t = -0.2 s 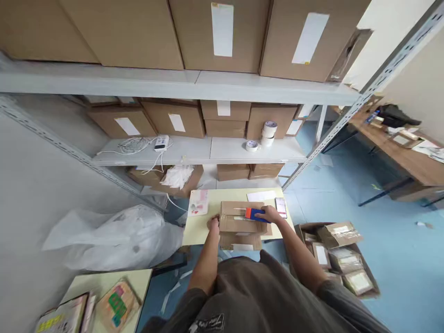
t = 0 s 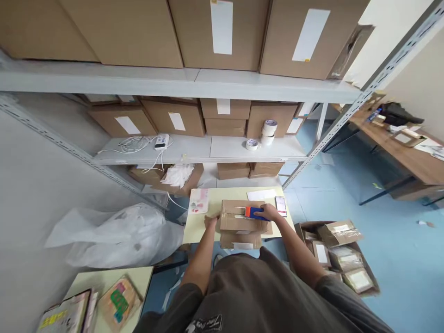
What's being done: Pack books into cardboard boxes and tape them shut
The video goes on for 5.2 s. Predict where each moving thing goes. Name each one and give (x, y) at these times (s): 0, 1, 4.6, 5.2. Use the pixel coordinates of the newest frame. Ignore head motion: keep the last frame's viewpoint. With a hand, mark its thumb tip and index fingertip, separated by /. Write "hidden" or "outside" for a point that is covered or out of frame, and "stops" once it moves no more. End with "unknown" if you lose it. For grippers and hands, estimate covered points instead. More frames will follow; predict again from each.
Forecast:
small cardboard box: (242, 222) (245, 222) (241, 200) (241, 204)
orange and blue tape dispenser: (255, 214) (290, 216) (278, 225) (278, 225)
left hand: (218, 212)/(213, 210) (229, 210)/(224, 207) (226, 217)/(220, 206) (228, 204)/(225, 200)
right hand: (255, 214)/(261, 214) (287, 216)/(293, 215) (255, 217)/(256, 212) (257, 207)/(257, 200)

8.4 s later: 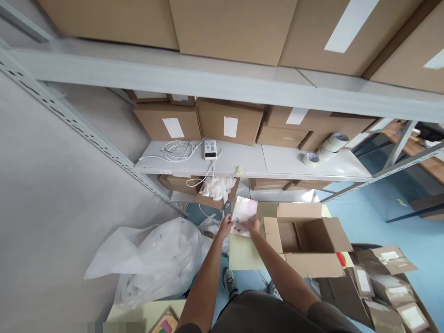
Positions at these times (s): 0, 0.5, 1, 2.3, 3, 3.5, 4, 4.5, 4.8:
small cardboard box: (304, 239) (304, 239) (304, 239) (301, 231) (289, 224) (280, 221) (280, 226) (277, 226) (283, 228)
orange and blue tape dispenser: (341, 260) (341, 260) (341, 260) (341, 260) (341, 260) (341, 260) (341, 260) (341, 260) (336, 246)
pink and white book: (243, 216) (291, 222) (417, 258) outside outside outside hidden hidden hidden
left hand: (236, 221)/(235, 216) (259, 219)/(251, 208) (314, 227)/(310, 229) (304, 263)/(294, 239) (284, 241)/(277, 237) (269, 218)/(261, 200) (271, 215)/(258, 205) (271, 218)/(258, 215) (280, 220)/(266, 216)

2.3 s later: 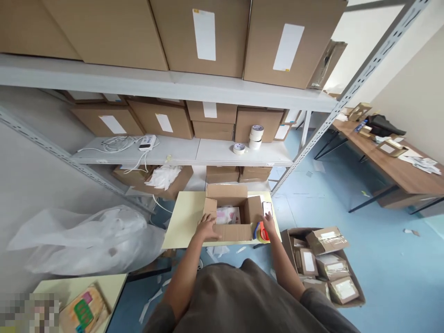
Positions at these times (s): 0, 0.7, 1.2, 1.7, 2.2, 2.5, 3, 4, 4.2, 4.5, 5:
small cardboard box: (229, 214) (214, 207) (212, 206) (213, 212) (212, 212) (219, 214) (219, 214) (227, 217) (224, 217) stops
orange and blue tape dispenser: (262, 232) (262, 232) (262, 232) (262, 232) (262, 232) (260, 226) (259, 228) (220, 211) (222, 211) (222, 211) (228, 217)
left hand: (217, 238)/(217, 220) (198, 218)/(197, 217) (194, 202)/(190, 187) (200, 200)/(192, 192) (200, 203)/(193, 202) (209, 204)/(200, 202) (210, 204)/(200, 202) (209, 206)/(203, 203) (205, 203)/(202, 199) (213, 199)/(217, 201) (227, 208)/(226, 211)
right hand: (260, 215)/(260, 208) (232, 223)/(231, 214) (232, 214)/(238, 209) (233, 215)/(241, 210) (243, 217)/(247, 209) (265, 221)/(266, 215) (252, 229)/(255, 227) (217, 214)/(221, 209) (218, 214)/(221, 211) (218, 216)/(221, 214) (225, 221)/(227, 220)

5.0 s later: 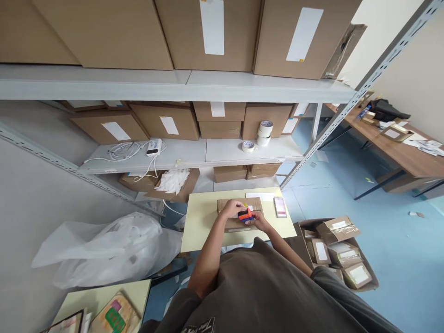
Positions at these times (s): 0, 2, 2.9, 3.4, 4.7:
small cardboard box: (240, 215) hidden (242, 215) (240, 215) (214, 213)
orange and blue tape dispenser: (246, 216) (245, 212) (249, 212) (281, 209) (214, 205)
right hand: (245, 221)/(246, 219) (243, 212)/(250, 209) (249, 215)/(256, 208) (283, 210)/(289, 209) (209, 206)/(219, 202)

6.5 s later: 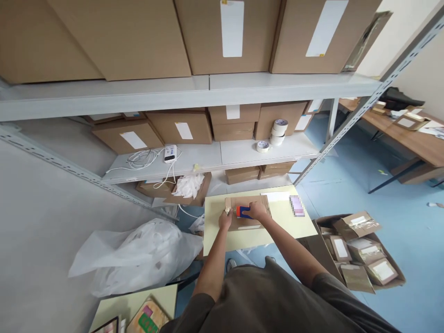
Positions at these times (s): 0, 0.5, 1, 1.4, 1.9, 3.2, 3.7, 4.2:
small cardboard box: (247, 213) (265, 216) (258, 214) (240, 212) (240, 213) (242, 208) (244, 209) (244, 204)
orange and blue tape dispenser: (243, 212) (287, 215) (296, 218) (247, 204) (237, 204) (282, 218) stops
left hand: (231, 209)/(230, 211) (250, 210)/(247, 213) (241, 209)/(240, 213) (222, 201)/(223, 201) (225, 204)/(227, 206) (231, 202)/(231, 203) (230, 204)/(231, 206) (236, 220)/(234, 214)
right hand: (244, 212)/(250, 209) (288, 215)/(296, 215) (297, 217)/(304, 220) (247, 203)/(255, 206) (236, 205)/(242, 198) (282, 220)/(282, 219) (259, 204)/(253, 206) (262, 214)/(256, 213)

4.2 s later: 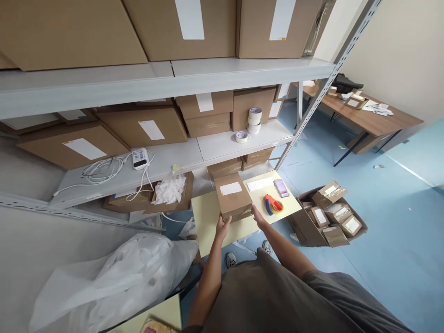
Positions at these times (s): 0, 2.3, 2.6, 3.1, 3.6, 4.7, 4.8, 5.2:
white shipping label: (260, 184) (262, 178) (264, 179) (273, 172) (261, 177) (252, 167) (252, 167) (266, 173)
left hand: (228, 214)/(225, 209) (261, 177)/(259, 178) (263, 177)/(259, 179) (268, 173)/(264, 173) (266, 179)/(261, 183) (255, 170)/(245, 169) (256, 170)/(243, 168) (267, 172)/(264, 173)
right hand: (252, 202)/(247, 203) (266, 174)/(266, 175) (273, 172)/(273, 176) (282, 167)/(281, 169) (265, 171)/(260, 166) (267, 169)/(265, 174) stops

